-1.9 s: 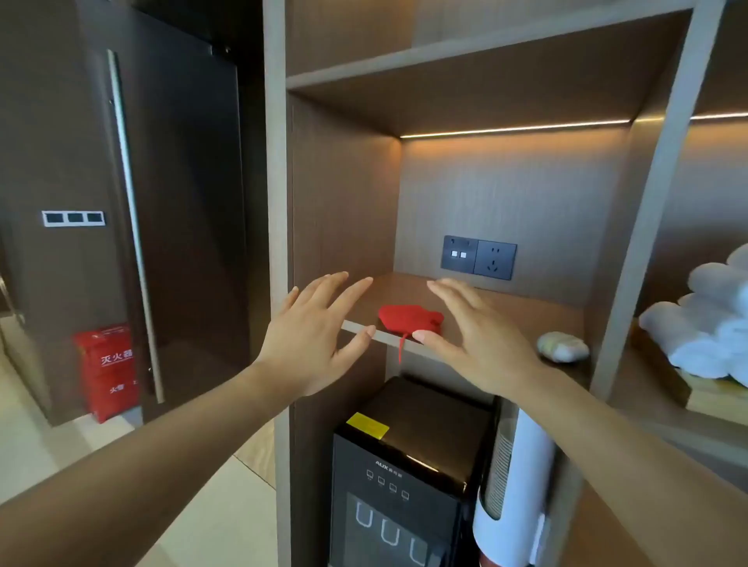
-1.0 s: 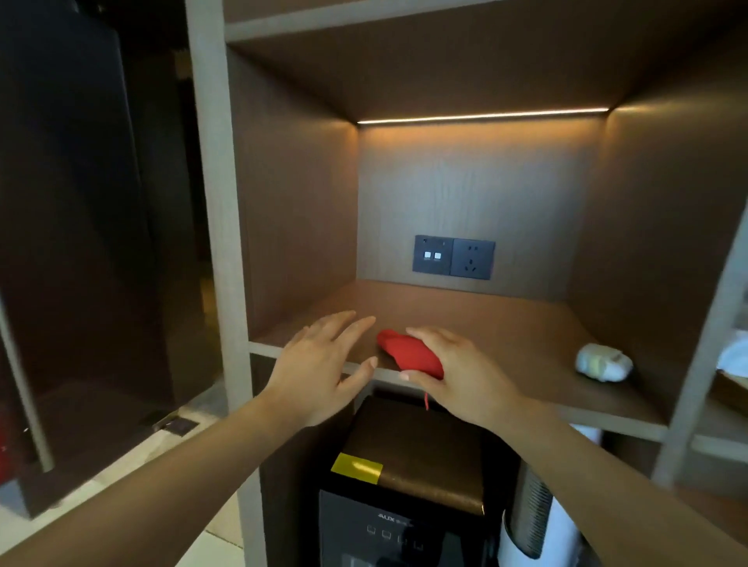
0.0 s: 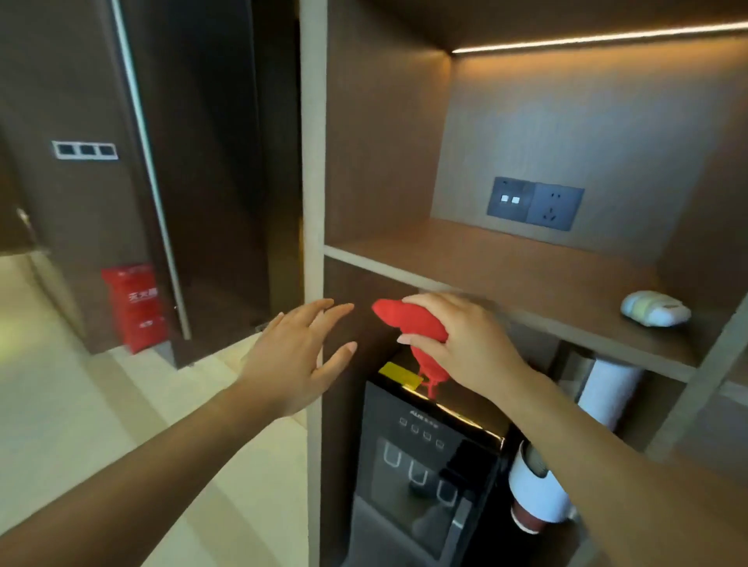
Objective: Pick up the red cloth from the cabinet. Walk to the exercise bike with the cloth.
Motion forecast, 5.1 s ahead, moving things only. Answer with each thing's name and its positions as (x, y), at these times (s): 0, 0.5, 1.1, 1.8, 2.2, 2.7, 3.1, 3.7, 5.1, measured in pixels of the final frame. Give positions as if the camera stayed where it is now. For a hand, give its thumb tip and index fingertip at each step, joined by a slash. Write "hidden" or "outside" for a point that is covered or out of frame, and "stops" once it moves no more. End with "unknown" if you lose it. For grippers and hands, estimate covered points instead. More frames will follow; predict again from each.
red cloth: (418, 334) outside hidden hidden hidden hidden hidden hidden hidden
left hand: (356, 340)/(352, 303) outside unknown
right hand: (397, 339)/(401, 297) outside unknown

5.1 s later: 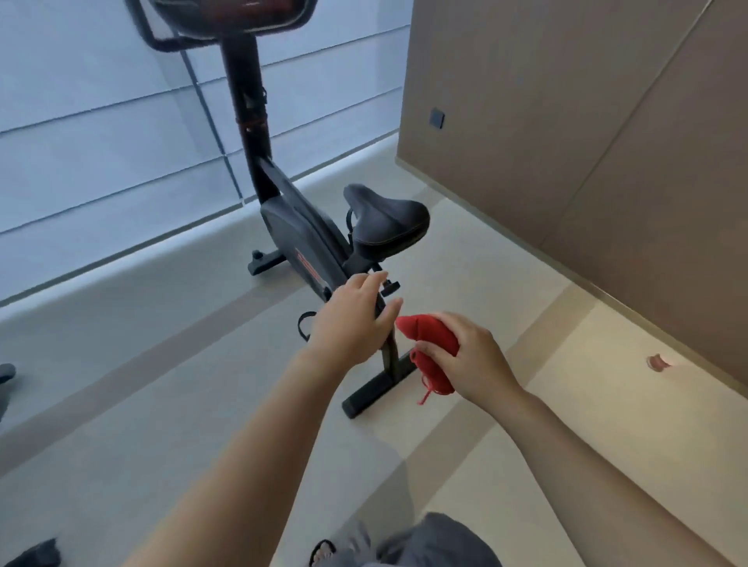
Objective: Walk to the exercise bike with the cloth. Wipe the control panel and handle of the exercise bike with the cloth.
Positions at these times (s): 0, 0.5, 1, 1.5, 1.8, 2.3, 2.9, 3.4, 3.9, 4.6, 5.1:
red cloth: (434, 346) (584, 199) (552, 96) (454, 43) outside outside outside outside outside outside outside
left hand: (401, 294)/(386, 264) (563, 163)/(546, 145) (524, 82)/(509, 71) (435, 35)/(417, 25) outside outside outside outside outside outside outside
right hand: (416, 341)/(419, 318) (572, 190)/(572, 174) (544, 91)/(542, 80) (448, 42)/(442, 31) outside outside outside outside outside outside outside

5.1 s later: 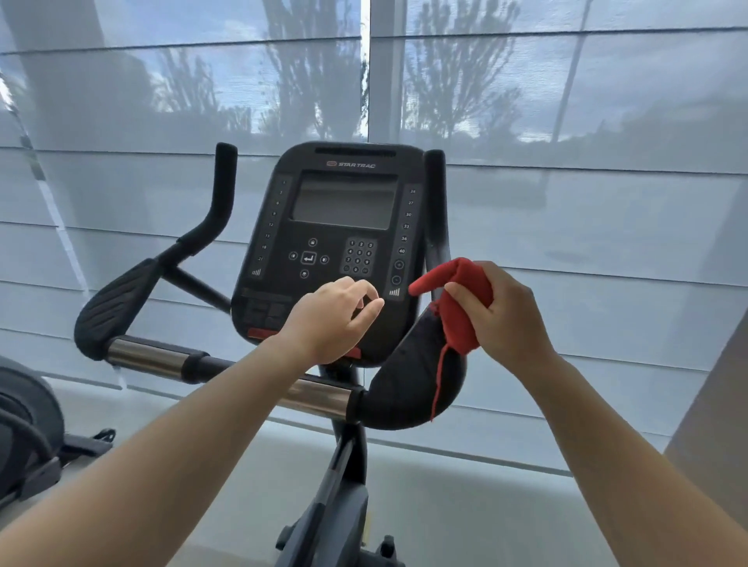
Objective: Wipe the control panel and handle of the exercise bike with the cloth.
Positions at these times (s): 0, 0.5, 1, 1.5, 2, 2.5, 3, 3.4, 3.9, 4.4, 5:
red cloth: (460, 298) (475, 196) (445, 173) (444, 197) (438, 203) (437, 207) (428, 175) (425, 186) (426, 195) (431, 210) (434, 230)
left hand: (378, 299)/(374, 302) (413, 224)/(404, 227) (390, 224)/(384, 223) (397, 254)/(398, 226) (395, 262)/(397, 235) stops
right hand: (451, 283)/(454, 278) (471, 183)/(471, 178) (439, 178)/(437, 149) (434, 199)/(442, 168) (427, 198)/(441, 173) (425, 209)/(440, 177) (416, 169)/(424, 134) (410, 183)/(427, 137) (411, 196)/(438, 153) (416, 208)/(445, 164) (422, 224)/(442, 186)

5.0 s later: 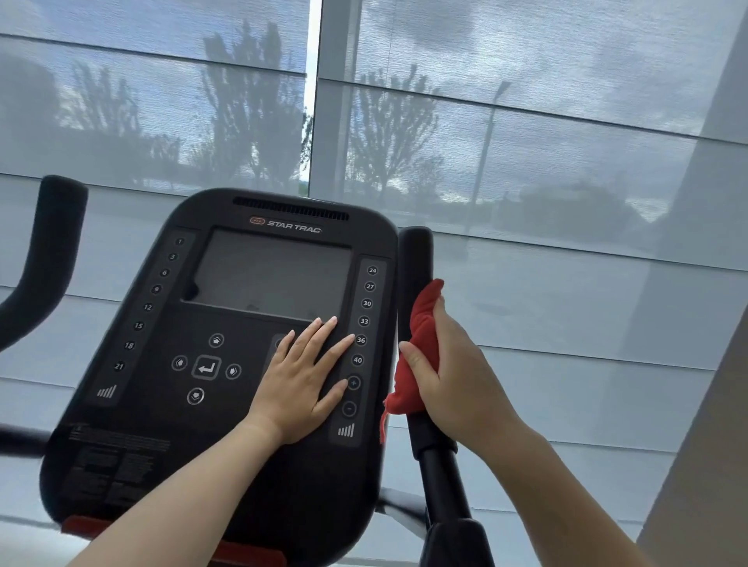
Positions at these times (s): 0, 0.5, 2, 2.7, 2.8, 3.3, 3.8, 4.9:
red cloth: (418, 351) (448, 262) (410, 281) (411, 251) (402, 262) (421, 283) (422, 323) (412, 365)
right hand: (399, 340)/(429, 280) (433, 247)/(463, 204) (398, 269)/(433, 217) (398, 230)/(406, 197) (384, 231)/(387, 220) (417, 273)/(424, 230) (410, 305)/(442, 248) (401, 342)/(441, 286)

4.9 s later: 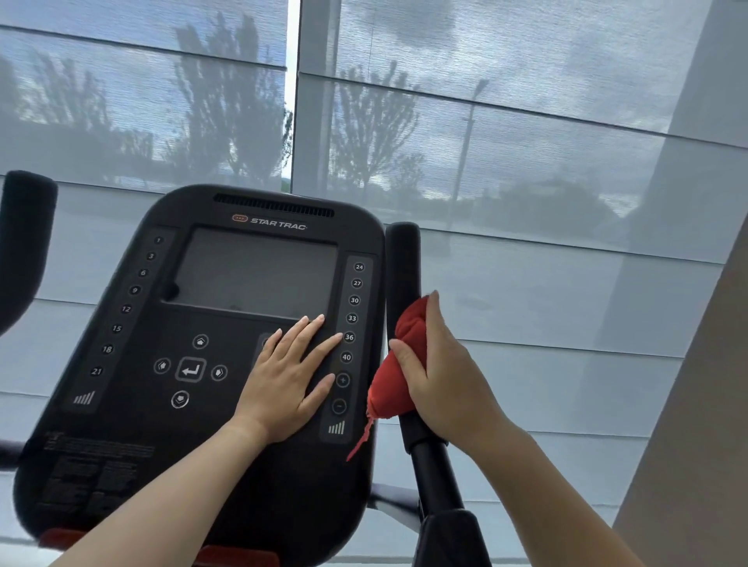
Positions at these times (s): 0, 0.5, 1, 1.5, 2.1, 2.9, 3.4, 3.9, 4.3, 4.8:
red cloth: (402, 360) (405, 380) (429, 327) (407, 319) (405, 350) (422, 451) (442, 416) (405, 409) (405, 428) (425, 356)
left hand: (331, 373)/(336, 334) (331, 373)/(336, 334) (330, 372)/(336, 334) (331, 373)/(338, 334) (334, 376)/(338, 330) (328, 442)/(318, 381) (326, 440)/(322, 380) (319, 429)/(320, 368) stops
right hand: (391, 338)/(428, 282) (396, 352)/(403, 324) (424, 301)/(433, 269) (394, 301)/(414, 253) (395, 335)/(406, 294) (412, 432)/(408, 379) (433, 374)/(434, 343) (377, 414)/(402, 368) (380, 422)/(399, 366) (418, 317)/(409, 309)

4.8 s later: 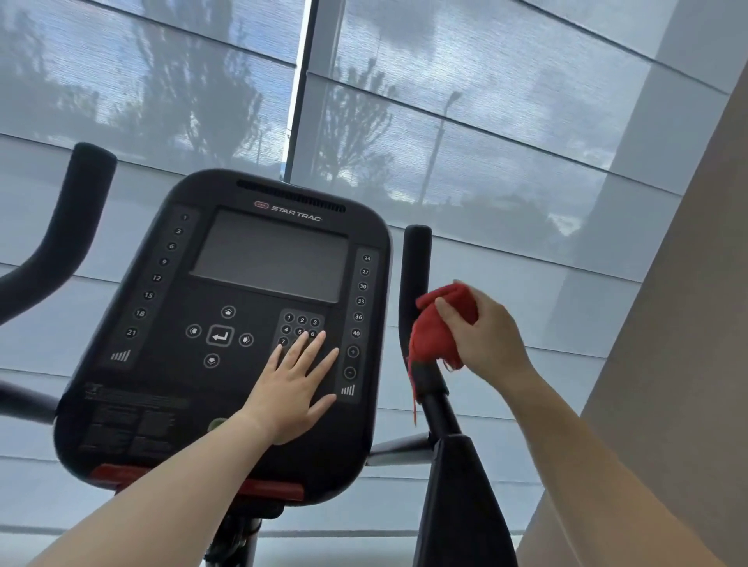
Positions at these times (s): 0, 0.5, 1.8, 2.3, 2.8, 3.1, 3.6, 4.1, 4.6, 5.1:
red cloth: (439, 327) (404, 265) (410, 351) (429, 373) (475, 316) (447, 265) (424, 292) (426, 316) (428, 334) (424, 351)
left hand: (334, 390)/(335, 343) (332, 391)/(336, 344) (335, 393)/(334, 345) (333, 392)/(334, 345) (350, 311)/(350, 276) (408, 233)/(406, 199) (423, 241)/(422, 218) (421, 247)/(421, 218) (425, 250)/(424, 218) (421, 253)/(420, 217)
right hand: (436, 298)/(430, 292) (387, 269)/(418, 218) (399, 351)/(405, 320) (426, 354)/(420, 347) (480, 282)/(458, 283) (448, 245)/(440, 239) (422, 280)/(421, 264) (417, 315)/(433, 262) (426, 319)/(436, 278) (427, 324)/(426, 294)

